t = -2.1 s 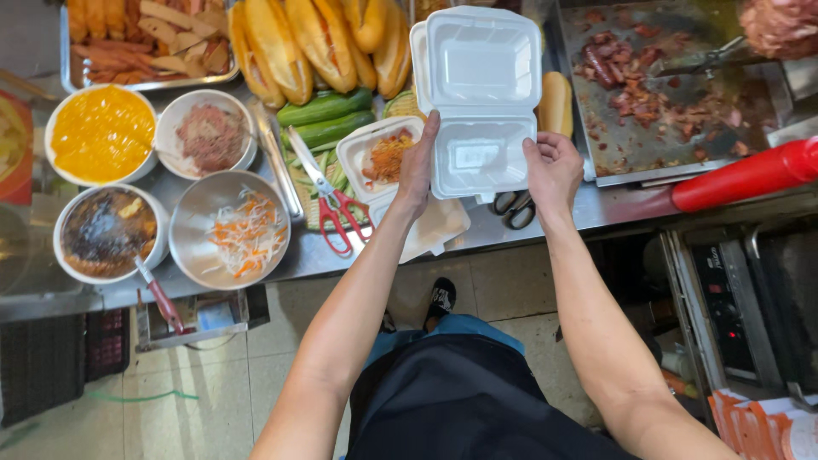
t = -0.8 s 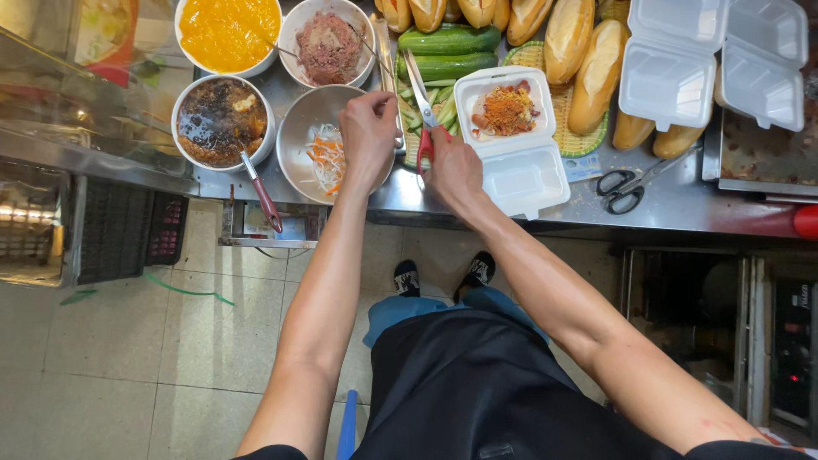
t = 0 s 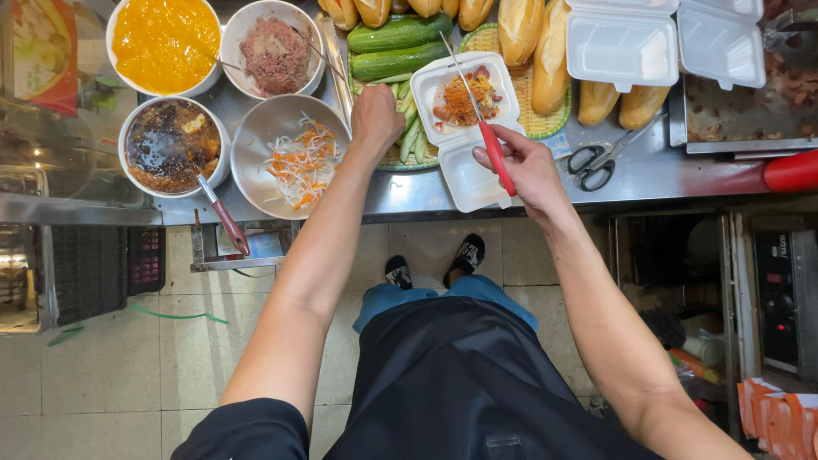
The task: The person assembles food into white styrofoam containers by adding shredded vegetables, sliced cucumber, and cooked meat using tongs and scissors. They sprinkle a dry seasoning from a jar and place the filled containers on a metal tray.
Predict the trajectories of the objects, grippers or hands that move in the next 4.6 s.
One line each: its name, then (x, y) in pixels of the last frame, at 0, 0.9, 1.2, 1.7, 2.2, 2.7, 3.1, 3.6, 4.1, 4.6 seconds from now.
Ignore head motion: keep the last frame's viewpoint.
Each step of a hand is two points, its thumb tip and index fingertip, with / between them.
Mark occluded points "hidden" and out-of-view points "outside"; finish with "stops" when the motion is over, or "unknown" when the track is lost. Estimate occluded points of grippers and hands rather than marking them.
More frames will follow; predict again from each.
red-handled scissors: (483, 125) (571, 115) (702, 39) (700, 37) (682, 43) (652, 38) (557, 91) (531, 119) (500, 135) (754, 68)
bunch of cucumber strips: (394, 97) outside outside outside outside outside stops
bunch of cucumber strips: hidden hidden hidden hidden hidden hidden hidden (386, 95) (383, 86) outside
left hand: (390, 112)/(389, 109) (480, 11)/outside outside outside outside (454, 20)/(449, 18) (357, 85)/(361, 90) (371, 108)/(373, 105) (372, 108)/(365, 97) (683, 8)/(679, 9)
right hand: (476, 158)/(485, 131) (574, 140)/(540, 134) (693, 54)/(641, 71) (695, 51)/(634, 82) (672, 57)/(621, 90) (642, 61)/(609, 76) (558, 108)/(536, 112) (530, 138)/(513, 135) (499, 161)/(484, 156) (740, 92)/(683, 104)

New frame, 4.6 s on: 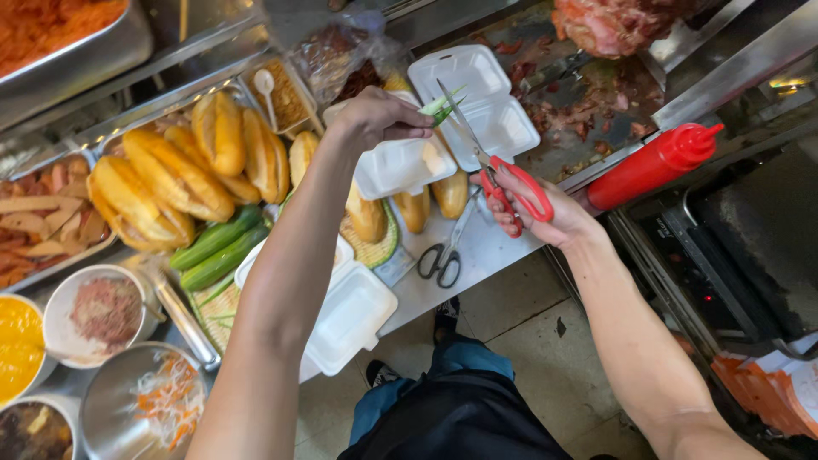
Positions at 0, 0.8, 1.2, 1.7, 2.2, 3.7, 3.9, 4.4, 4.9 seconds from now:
red-handled scissors: (486, 161) (498, 125) (541, 172) (542, 185) stops
metal tongs: (182, 317) (182, 317) (182, 317) (182, 317) (182, 317) (213, 327) (212, 318) (282, 212) (432, 113)
bunch of cucumber strips: (440, 109) (461, 78) (453, 82) stops
clump of shredded carrot and radish: hidden hidden hidden hidden hidden (189, 313) (177, 304) (227, 194) (382, 116)
left hand: (429, 119)/(430, 117) (454, 95)/(451, 98) (438, 76)/(417, 82) (304, 189)/(318, 200) (242, 304)/(234, 297) (223, 357)/(230, 357) (246, 343)/(261, 344) (320, 234)/(336, 227) (374, 179)/(362, 154)
right hand: (500, 170)/(475, 185) (501, 128)/(479, 156) (525, 174)/(550, 162) (472, 180)/(478, 169) (347, 268)/(352, 261) (241, 319)/(229, 301) (248, 313)/(237, 292) (329, 221)/(317, 190) (458, 126)/(460, 101)

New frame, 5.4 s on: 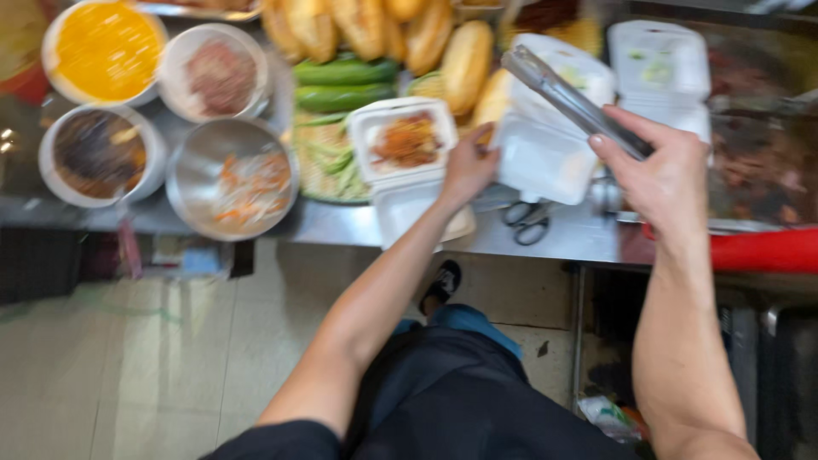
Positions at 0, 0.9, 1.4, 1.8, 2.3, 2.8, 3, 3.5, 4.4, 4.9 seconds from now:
metal tongs: (575, 102) (296, 149) (312, 138) (662, 97) (684, 104) (636, 76) (508, 43) outside outside outside
clump of shredded carrot and radish: (556, 67) (555, 86) stops
clump of shredded carrot and radish: hidden (252, 136) (256, 118) (602, 27) (639, 77) (654, 63) stops
left hand: (498, 149)/(492, 123) (416, 179)/(414, 181) (421, 169)/(430, 160) (541, 118)/(553, 114) (513, 72)/(506, 62) (515, 97)/(500, 93) (493, 86)/(482, 72) (248, 83)/(237, 65) (180, 64)/(185, 53) (153, 73)/(166, 63)
right hand: (593, 145)/(608, 111) (328, 161)/(321, 139) (343, 159)/(342, 127) (674, 142)/(700, 114) (688, 132)/(708, 115) (648, 115)/(667, 90) (534, 83)/(546, 51) (279, 6)/(299, 1) outside outside

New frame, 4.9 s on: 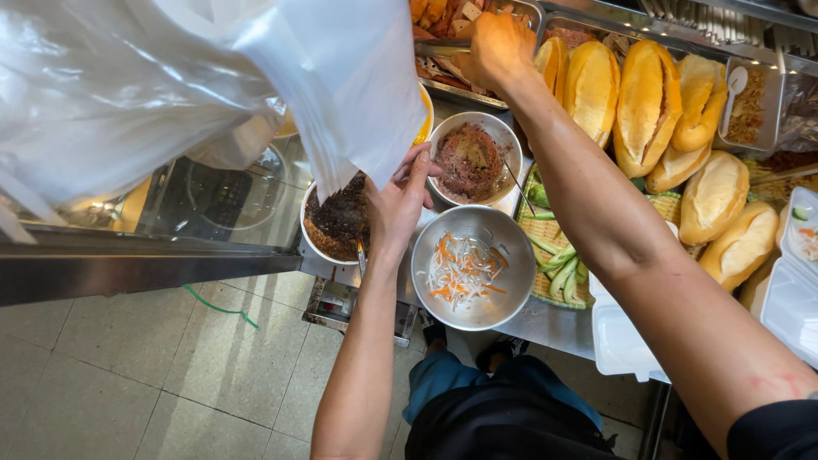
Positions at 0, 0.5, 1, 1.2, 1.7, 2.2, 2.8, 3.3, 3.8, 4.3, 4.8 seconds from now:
red-handled scissors: outside outside outside outside outside outside outside outside outside outside (798, 316)
metal tongs: (447, 54) (431, 47) (505, 59) (669, 157) outside outside stops
strips of cooked meat: hidden hidden (434, 26) (578, 114) (805, 262) (765, 243) (765, 240) (767, 239) (806, 240) (788, 221) (783, 246)
left hand: (425, 155)/(429, 143) (412, 154)/(411, 145) (424, 100)/(415, 95) (556, 104)/(542, 85) (790, 247)/(783, 244) (752, 228)/(744, 225) (754, 221)/(750, 219) (752, 221)/(748, 219) (789, 229)/(783, 227) (764, 208)/(760, 206) (769, 229)/(763, 229)
right hand: (452, 56)/(468, 37) (446, 52)/(464, 36) (538, 86)/(539, 58) (699, 197)/(706, 165) outside (796, 390)/outside outside outside outside outside outside/(752, 316)

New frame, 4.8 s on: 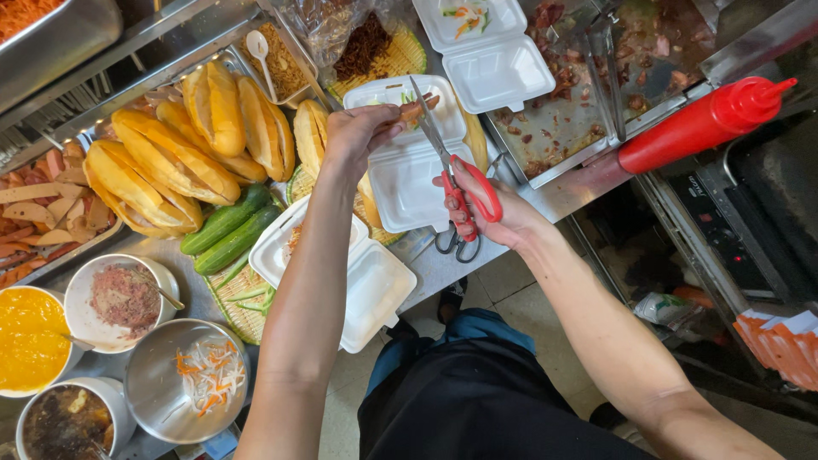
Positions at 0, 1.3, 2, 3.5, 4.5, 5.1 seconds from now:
red-handled scissors: (447, 164) (552, 159) (552, 159) hidden (536, 164) (506, 74)
metal tongs: (606, 79) (605, 70) (90, 240) (399, 175) (588, 105) (588, 105)
strips of cooked meat: hidden hidden hidden (304, 174) (471, 6) outside
left hand: (393, 110)/(397, 110) (442, 97)/(442, 96) (61, 267)/(89, 261) (302, 144)/(304, 135) (436, 12)/(437, 10) (453, 6)/(455, 6)
right hand: (456, 168)/(434, 186) (586, 106)/(624, 59) (141, 238)/(133, 212) (436, 201)/(428, 168) (523, 203)/(551, 159) (520, 60)/(489, 102)

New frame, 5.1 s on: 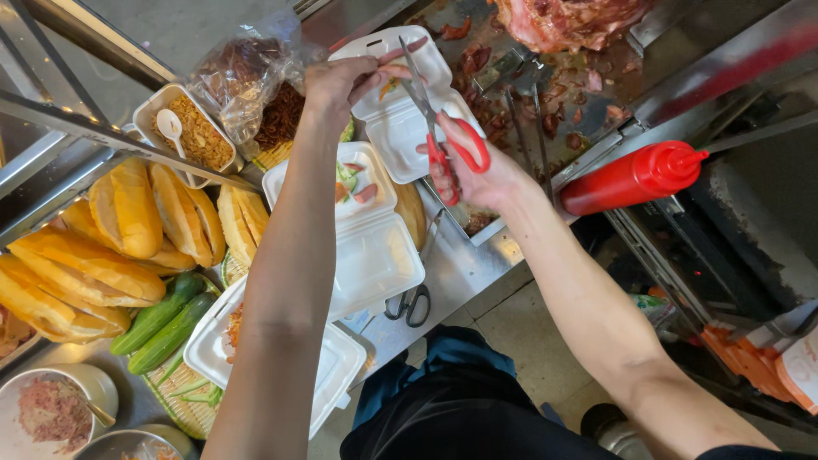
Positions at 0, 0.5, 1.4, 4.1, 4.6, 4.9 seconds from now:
red-handled scissors: (436, 125) (418, 122) (482, 221) stops
metal tongs: (529, 141) (529, 141) (529, 121) hidden (290, 211) (428, 179)
strips of cooked meat: (401, 54) (397, 81) (385, 77) stops
clump of pale shredded meat: hidden hidden hidden hidden (188, 164) (348, 166)
left hand: (373, 58)/(376, 57) (371, 65)/(371, 68) (303, 178)/(287, 157) outside (206, 270)/(226, 260) (297, 219)/(296, 215)
right hand: (446, 114)/(423, 154) (421, 122)/(411, 156) (521, 176)/(535, 133) unknown

